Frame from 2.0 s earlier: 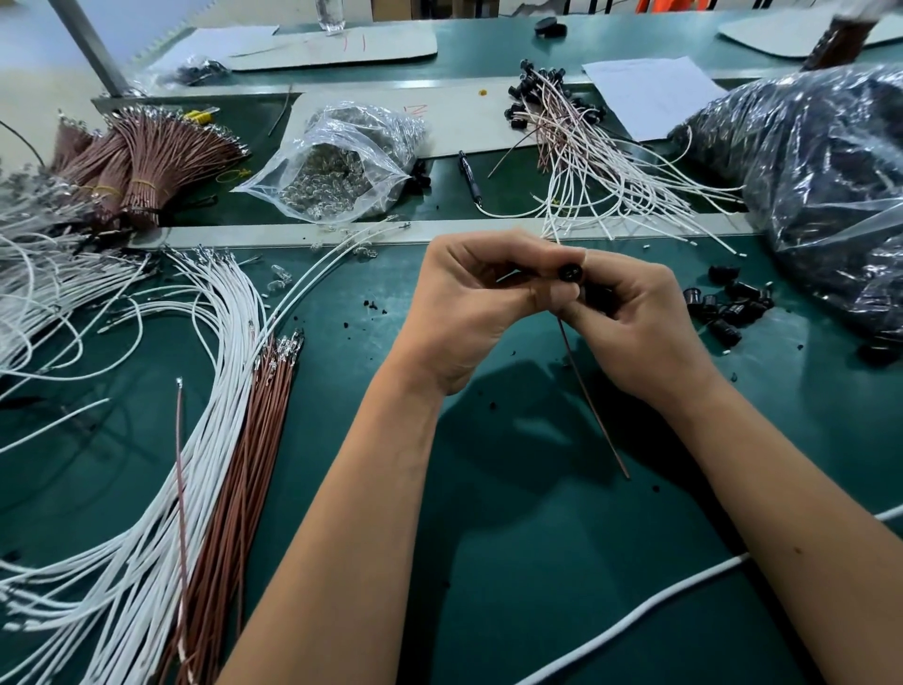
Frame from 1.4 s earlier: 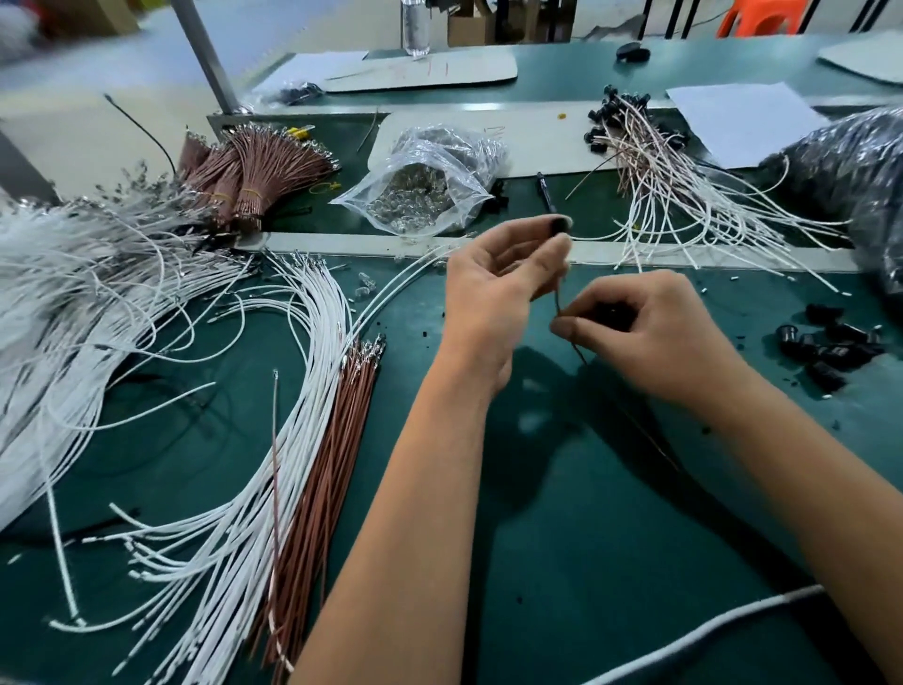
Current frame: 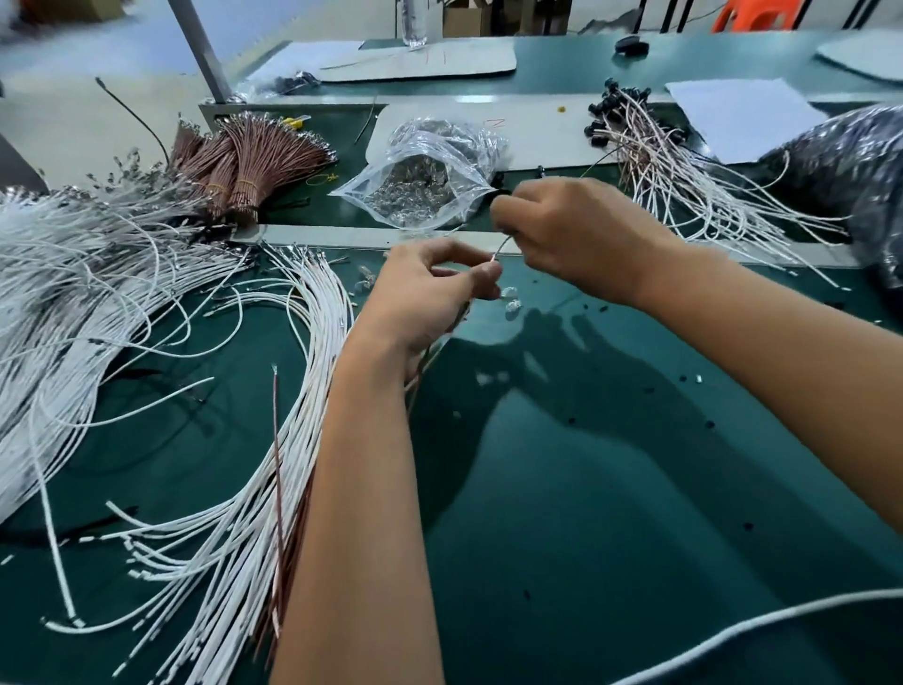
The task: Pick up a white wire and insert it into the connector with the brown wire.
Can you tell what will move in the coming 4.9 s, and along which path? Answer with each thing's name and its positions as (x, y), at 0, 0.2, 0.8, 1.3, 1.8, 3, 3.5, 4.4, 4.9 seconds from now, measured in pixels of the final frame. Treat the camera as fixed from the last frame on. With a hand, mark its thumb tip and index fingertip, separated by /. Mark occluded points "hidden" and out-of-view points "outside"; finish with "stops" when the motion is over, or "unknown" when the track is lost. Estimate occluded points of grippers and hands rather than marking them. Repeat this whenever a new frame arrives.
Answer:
small black connector: hidden hidden hidden hidden (634, 313) (638, 317) (651, 308) (637, 282) (623, 257)
short brown wire: (419, 379) (456, 396) (568, 448) (548, 428) (536, 401) hidden (559, 372) (632, 442) (571, 409)
long white wire: (499, 249) (532, 256) (604, 293) (728, 250) (846, 214) (840, 219) (845, 229) (609, 248) (626, 299)
left hand: (494, 268)/(493, 270) (538, 273)/(538, 272) (610, 274)/(597, 271) (624, 296)/(628, 286) (615, 328)/(628, 313) (617, 332)/(628, 316) (633, 321)/(640, 308) (636, 308)/(633, 282) (616, 279)/(622, 256)
right hand: (520, 226)/(512, 224) (577, 199)/(571, 196) (595, 342)/(620, 355) (683, 287)/(686, 308) (752, 250)/(744, 272) (675, 295)/(691, 295) (719, 262)/(695, 307) (650, 304)/(646, 325) (624, 333)/(615, 371)

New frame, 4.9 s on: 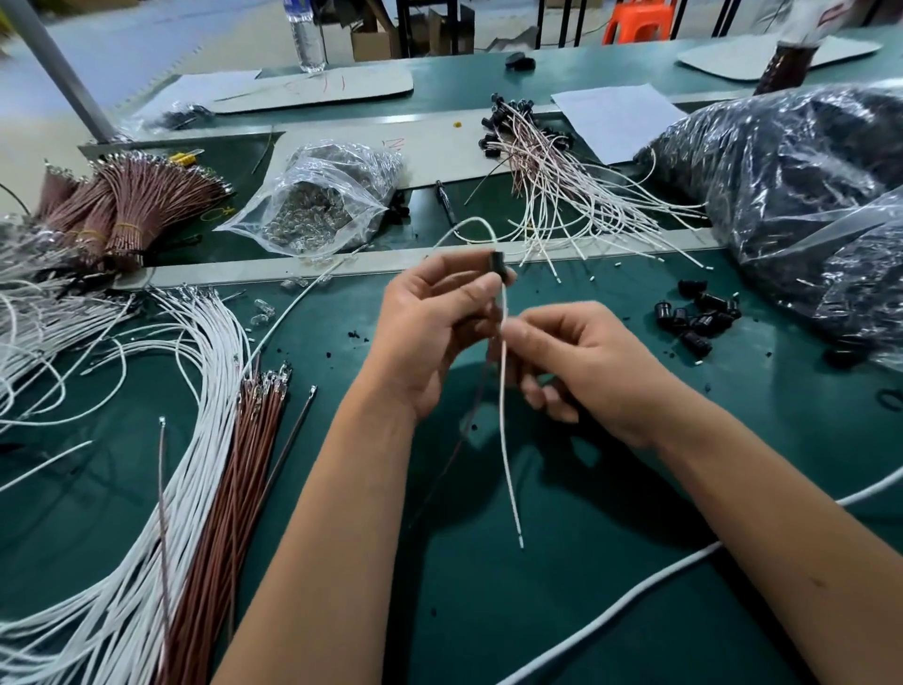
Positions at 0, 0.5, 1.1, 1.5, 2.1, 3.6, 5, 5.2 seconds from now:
small black connector: (497, 264) (486, 267) (511, 271) (532, 284) (533, 279) stops
short brown wire: (470, 417) (469, 427) (477, 406) (480, 404) (486, 390) (487, 391) (479, 380) (480, 381)
long white wire: (504, 304) (470, 437) (471, 475) (470, 490) (498, 487) (552, 501) (555, 495) (563, 500)
left hand: (493, 286)/(496, 262) (483, 290)/(485, 268) (525, 304)/(505, 269) (538, 319)/(524, 284) (538, 317)/(534, 278) (545, 322)/(544, 281) (554, 317)/(543, 285) (549, 319)/(538, 288)
right hand: (502, 337)/(505, 374) (481, 358)/(495, 395) (512, 352)/(521, 379) (528, 298)/(534, 304) (537, 305)/(530, 311) (544, 292)/(536, 296) (540, 304)/(549, 322) (536, 312)/(547, 328)

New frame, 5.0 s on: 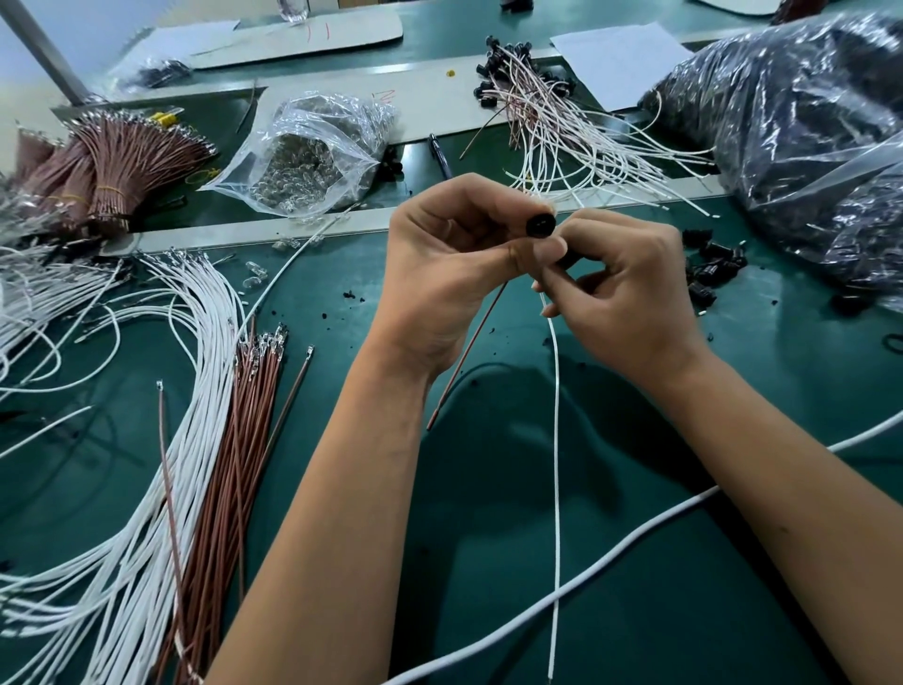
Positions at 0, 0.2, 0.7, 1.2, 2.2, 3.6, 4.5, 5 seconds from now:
small black connector: (540, 225) (538, 228) (531, 229) (452, 205) (362, 207) (512, 264) (519, 278) (523, 284)
short brown wire: (477, 332) (478, 333) (483, 336) (454, 336) (379, 267) (337, 370) (344, 365) (345, 374)
long white wire: (556, 445) (564, 450) (585, 443) (582, 408) (460, 415) (477, 458) (450, 456) (444, 460)
small clear bulb: hidden hidden hidden hidden hidden (527, 257) (532, 271) (537, 275)
left hand: (554, 264)/(542, 228) (549, 267)/(537, 233) (544, 266)/(531, 233) (473, 228)/(456, 212) (383, 222)/(365, 217) (511, 288)/(513, 255) (517, 302)/(518, 278) (521, 308)/(522, 280)
right hand: (539, 255)/(548, 273) (535, 263)/(547, 279) (515, 263)/(522, 271) (474, 315)/(478, 313) (460, 233)/(450, 239) (533, 258)/(535, 260) (535, 278)/(543, 278) (537, 283)/(546, 284)

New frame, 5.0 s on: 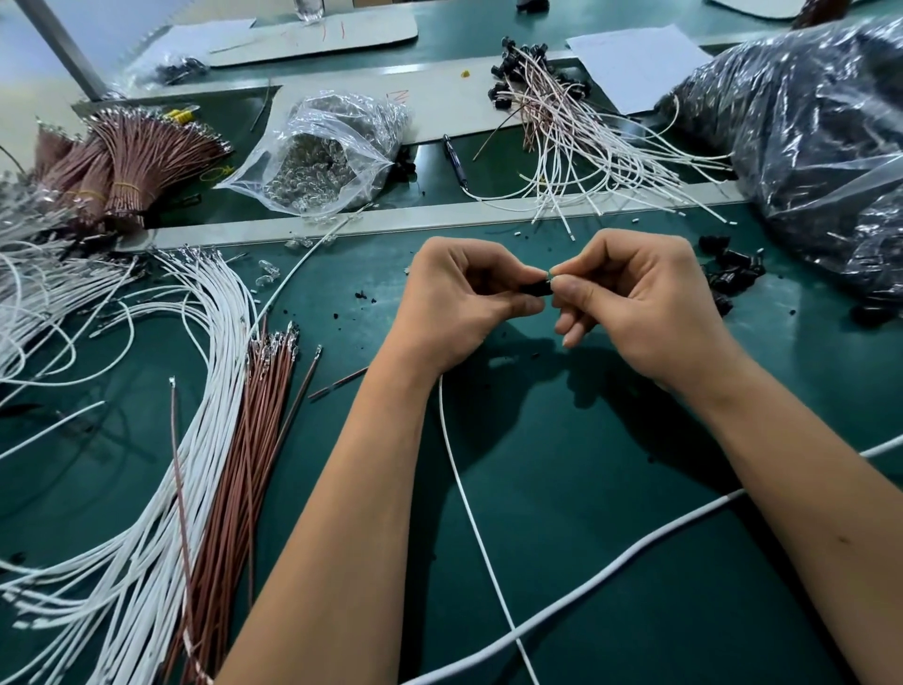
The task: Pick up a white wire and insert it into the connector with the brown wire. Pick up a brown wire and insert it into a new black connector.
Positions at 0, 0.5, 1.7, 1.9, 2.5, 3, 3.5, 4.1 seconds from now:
small black connector: (536, 288) (538, 282) (533, 290) (534, 290) (549, 278) (570, 174) hidden hidden
short brown wire: (356, 374) (358, 368) (353, 367) (357, 365) (364, 366) (535, 330) hidden hidden
long white wire: (453, 463) (452, 461) (439, 461) (440, 464) (451, 457) (563, 424) (589, 280) hidden
small clear bulb: (550, 280) (551, 275) (546, 284) (547, 284) (560, 264) (574, 158) hidden hidden
left hand: (534, 312)/(535, 284) (538, 307)/(533, 282) (532, 312)/(532, 287) (535, 315)/(534, 288) (547, 307)/(532, 285) (584, 198)/(551, 202) (561, 91)/(565, 122) (611, 151)/(609, 159)
right hand: (550, 288)/(560, 289) (553, 280)/(561, 278) (552, 289)/(557, 291) (550, 292)/(554, 294) (566, 256)/(572, 275) (565, 217)/(535, 262) (576, 111)/(571, 116) (572, 96)/(583, 108)

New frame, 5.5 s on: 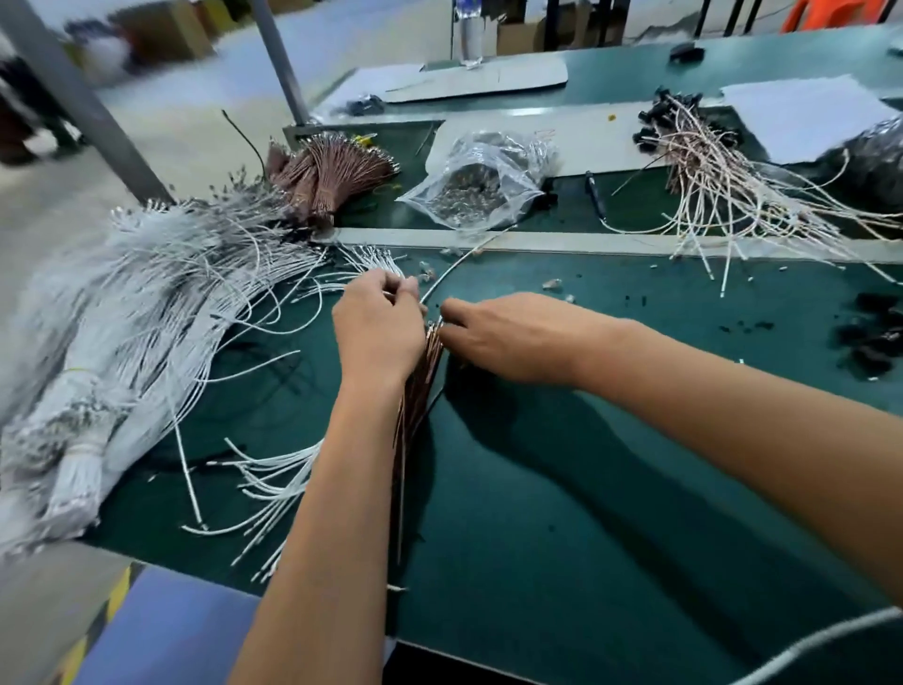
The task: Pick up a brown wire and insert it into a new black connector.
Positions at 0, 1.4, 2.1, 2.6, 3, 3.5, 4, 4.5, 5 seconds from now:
small black connector: hidden hidden (672, 297) (672, 293) (676, 296) (678, 288) (671, 288) (689, 286) (698, 283)
short brown wire: hidden (776, 269) (817, 263) (823, 264) (824, 263) (821, 266) (788, 275) (797, 272) (816, 272)
left hand: (406, 284)/(419, 298) (630, 304)/(658, 280) (676, 316)/(680, 291) (683, 312)/(665, 284) (683, 318)/(665, 303) (686, 308)/(664, 289) (680, 308)/(671, 286) (685, 302)/(674, 286) (692, 290)/(677, 280)
right hand: (459, 340)/(462, 341) (722, 284)/(728, 290) (734, 277)/(738, 282) (734, 278)/(738, 283) (730, 278)/(732, 285) (726, 282)/(737, 280) (714, 290)/(719, 286) stops

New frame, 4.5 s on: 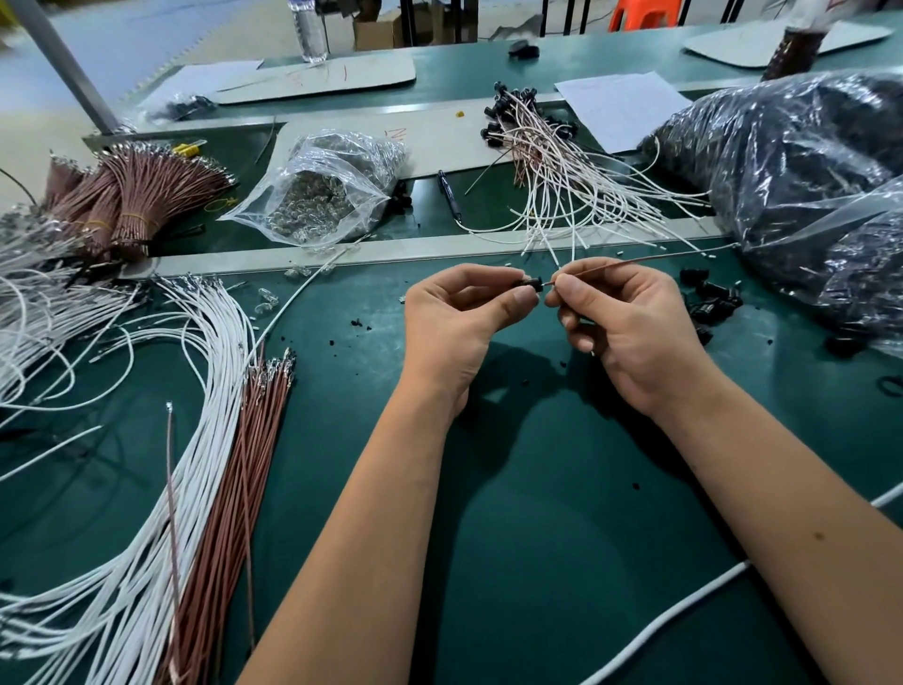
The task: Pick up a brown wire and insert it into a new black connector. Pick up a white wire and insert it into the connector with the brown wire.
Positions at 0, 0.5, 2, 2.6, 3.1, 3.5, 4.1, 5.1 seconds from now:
small black connector: (532, 285) (539, 282) hidden (379, 213) (385, 207) (389, 201) (397, 192) (513, 287)
short brown wire: (621, 261) (636, 260) hidden (421, 317) (221, 492) (204, 476) (350, 361) (461, 407)
long white wire: hidden hidden hidden hidden hidden (248, 326) (419, 70) (651, 202)
left hand: (531, 302)/(518, 287) (535, 290)/(520, 281) (552, 299)/(542, 300) (376, 205)/(384, 210) (162, 312)/(163, 325) (220, 290)/(213, 304) (389, 197)/(395, 211) (510, 312)/(512, 287)
right hand: (558, 285)/(561, 282) (560, 281)/(564, 283) (559, 257)/(566, 303) (463, 404)/(482, 416) (245, 325)/(247, 324) (244, 273)/(261, 284) (443, 102)/(458, 72) (578, 254)/(582, 260)

